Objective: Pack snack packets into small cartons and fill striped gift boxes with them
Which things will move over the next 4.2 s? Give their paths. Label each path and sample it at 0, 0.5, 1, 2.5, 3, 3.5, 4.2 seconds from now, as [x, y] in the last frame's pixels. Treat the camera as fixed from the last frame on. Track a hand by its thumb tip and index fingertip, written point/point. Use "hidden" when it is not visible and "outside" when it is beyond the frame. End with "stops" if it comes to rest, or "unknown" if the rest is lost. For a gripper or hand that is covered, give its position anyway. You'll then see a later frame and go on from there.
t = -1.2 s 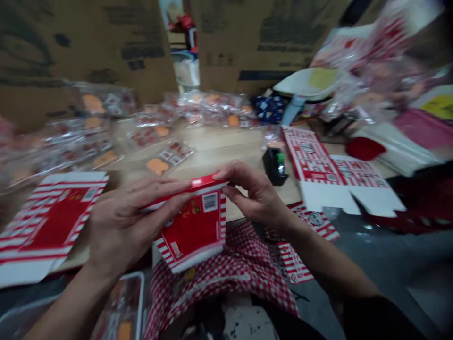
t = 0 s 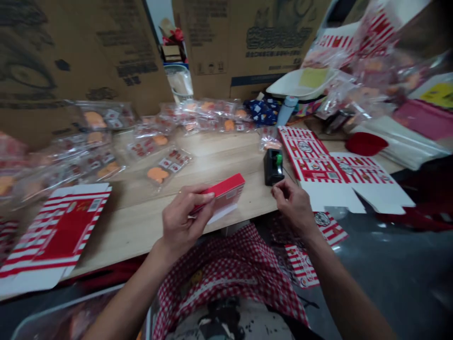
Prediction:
small red striped carton: [223, 198] [213, 206] [216, 200] [161, 231] [172, 221] [185, 231] [190, 261]
clear snack packet with orange piece: [168, 167] [168, 167] [168, 167] [183, 165] [223, 168] [221, 166] [215, 163]
left hand: [209, 204]/[211, 202] [212, 213]/[201, 201] [209, 209]/[217, 198] [168, 255]/[159, 226] [188, 219]/[166, 190] [167, 203]/[173, 207] [174, 234]/[169, 216]
right hand: [271, 189]/[272, 191] [220, 204]/[217, 175] [219, 207]/[221, 172] [189, 168]/[186, 156] [237, 169]/[239, 154] unknown

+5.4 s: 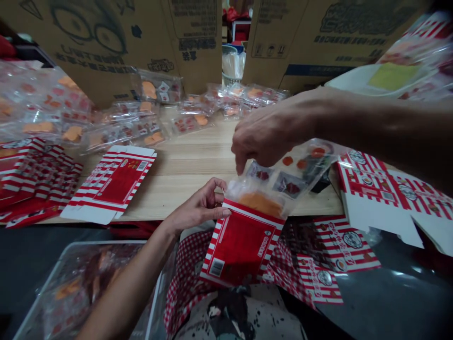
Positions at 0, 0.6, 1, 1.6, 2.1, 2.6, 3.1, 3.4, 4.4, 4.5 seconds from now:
small red striped carton: [242, 242] [234, 244] [227, 247] [230, 248] [229, 248] [225, 242] [227, 240] [229, 238] [228, 242] [227, 245]
clear snack packet with orange piece: [280, 179] [244, 188] hidden hidden hidden hidden hidden hidden hidden hidden
left hand: [230, 214]/[224, 196] [220, 214]/[220, 184] [211, 212]/[209, 182] [216, 217]/[208, 183] [213, 214]/[205, 198] [214, 211]/[218, 205] [215, 210]/[210, 216] [200, 203]/[190, 198] [204, 208]/[210, 205] [203, 214]/[211, 211]
right hand: [241, 140]/[233, 144] [233, 172]/[213, 169] [237, 199]/[228, 206] [225, 207]/[215, 216] [224, 212]/[214, 219] [246, 206]/[240, 204] [248, 207]/[242, 207] [246, 207]/[242, 194] [247, 204]/[238, 204] [247, 208]/[239, 210]

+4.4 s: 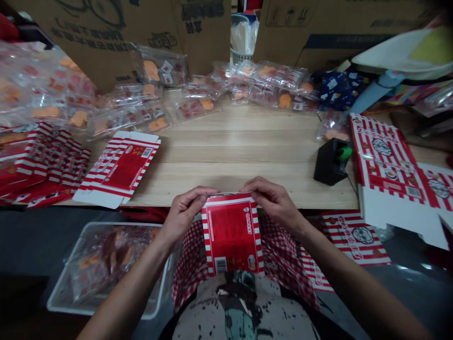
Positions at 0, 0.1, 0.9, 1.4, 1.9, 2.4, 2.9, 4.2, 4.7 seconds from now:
left hand: [207, 198]/[213, 194] [205, 203]/[214, 201] [221, 203]/[223, 189] [218, 201]/[223, 194] [221, 198]/[228, 193] [217, 196]/[225, 191] [217, 191]/[227, 187] [214, 197]/[224, 194] [222, 215]/[229, 204]
right hand: [252, 195]/[243, 195] [253, 199]/[244, 201] [244, 199]/[231, 199] [248, 201]/[252, 200] [241, 198]/[246, 196] [251, 208]/[222, 207] [251, 206]/[227, 204] [245, 198]/[244, 193] [251, 211]/[250, 211]

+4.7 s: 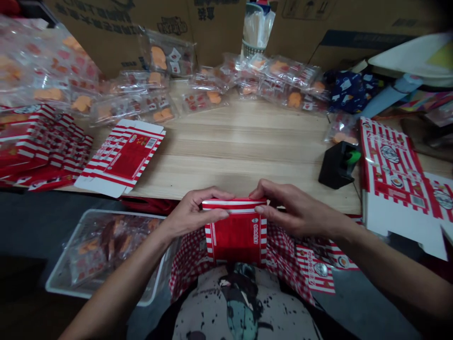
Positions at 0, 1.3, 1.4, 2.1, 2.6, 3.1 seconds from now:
small red striped carton: [236, 230] [251, 180] [250, 180] [250, 179] [266, 182] [257, 180]
left hand: [228, 211]/[235, 200] [270, 170]/[269, 163] [270, 169]/[268, 162] [266, 166]/[265, 158] [265, 183]/[267, 186] [259, 186]/[267, 179]
right hand: [257, 209]/[256, 209] [353, 170]/[351, 169] [351, 168]/[348, 168] [338, 172]/[333, 174] [312, 199]/[292, 183] [269, 180]/[267, 152]

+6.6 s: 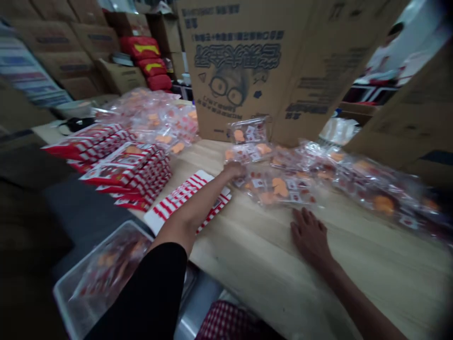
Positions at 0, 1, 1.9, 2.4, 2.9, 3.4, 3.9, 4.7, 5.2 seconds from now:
small red striped carton: [188, 200] [247, 207] [274, 277] [271, 290] [279, 296] [336, 331] [326, 298] [308, 320] outside
left hand: [245, 172]/[242, 167] [216, 237]/[222, 228] [295, 312]/[284, 254] [288, 303]/[277, 258] [287, 302]/[287, 272] outside/[342, 299] outside/[345, 311] [328, 294]/[312, 258] [356, 315]/[328, 277]
right hand: [293, 223]/[292, 212] [350, 282]/[336, 242] [325, 300]/[321, 276] [315, 283]/[312, 280] [334, 304]/[334, 310] [376, 339]/outside [428, 287]/[380, 291] [382, 305]/[375, 280] outside/[393, 325]

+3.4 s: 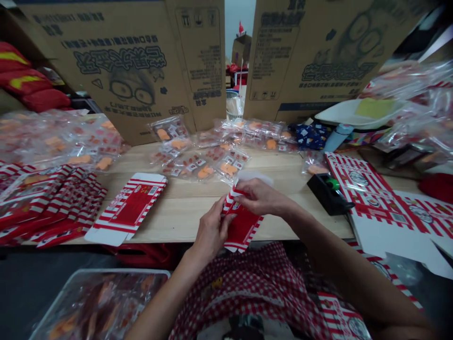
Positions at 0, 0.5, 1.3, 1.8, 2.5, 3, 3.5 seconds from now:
small red striped carton: [242, 217] [238, 206] [240, 227] [246, 246] [242, 250] [246, 252] [242, 259]
left hand: [232, 214]/[232, 196] [231, 202]/[231, 200] [229, 200]/[223, 188] [240, 200]/[235, 194] [232, 205]/[235, 204] [234, 206]/[237, 201] [229, 225]/[232, 221]
right hand: [235, 199]/[241, 205] [260, 169]/[250, 184] [258, 191]/[258, 183] [266, 205]/[264, 198] [257, 212]/[245, 206] [257, 213]/[258, 214] [261, 228]/[253, 228]

